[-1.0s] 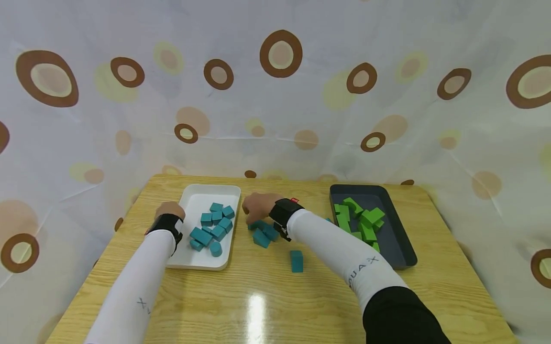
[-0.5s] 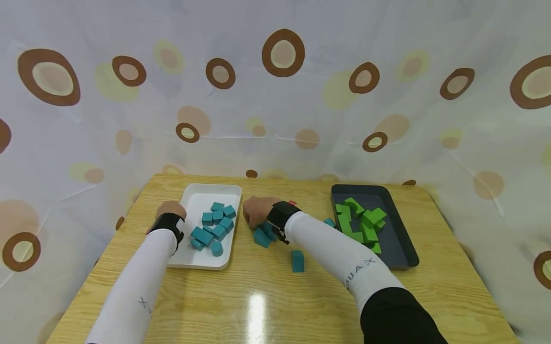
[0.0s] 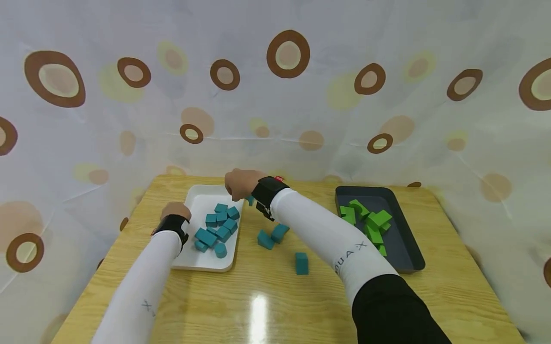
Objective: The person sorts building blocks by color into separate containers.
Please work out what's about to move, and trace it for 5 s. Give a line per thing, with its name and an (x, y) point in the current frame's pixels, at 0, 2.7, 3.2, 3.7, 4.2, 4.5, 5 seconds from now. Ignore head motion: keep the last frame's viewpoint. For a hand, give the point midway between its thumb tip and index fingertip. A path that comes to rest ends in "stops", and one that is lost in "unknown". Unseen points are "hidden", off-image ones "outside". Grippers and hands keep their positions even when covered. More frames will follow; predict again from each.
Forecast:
teal block: (251, 200) (230, 225) stops
teal rectangular block: (280, 232) (219, 216) stops
small teal cylinder block: hidden hidden (285, 223) (285, 223) (285, 223) (285, 226) (258, 233)
right hand: (243, 198) (229, 214) (228, 256) (244, 218) (280, 207) (286, 220) (274, 215)

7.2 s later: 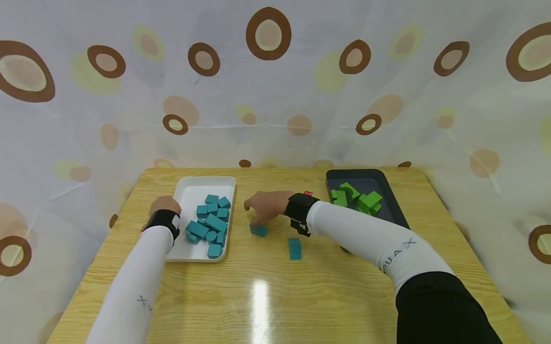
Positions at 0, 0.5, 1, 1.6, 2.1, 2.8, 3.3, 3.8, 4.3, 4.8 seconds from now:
teal wedge block: (258, 229) (258, 230) (241, 205) (218, 203) stops
small teal block: (323, 209) (323, 209) (323, 209) (323, 209) (323, 209) (323, 209) (283, 209) (244, 209) (206, 209) (209, 213)
right hand: (256, 216) (260, 226) (243, 201) (222, 196) (235, 180) (304, 191) (323, 206) (270, 191) (218, 210) (225, 214)

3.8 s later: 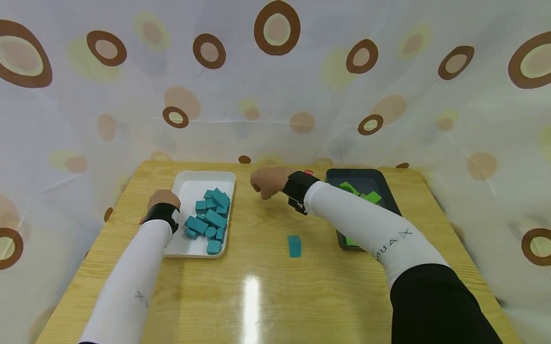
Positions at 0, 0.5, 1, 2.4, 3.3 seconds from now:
small teal block: (246, 206) (206, 205) (209, 210) (211, 204) (211, 204)
teal rectangular block: (294, 247) (294, 247) (294, 247) (293, 247) (267, 231)
right hand: (271, 189) (219, 206) (225, 210) (295, 246) (273, 230)

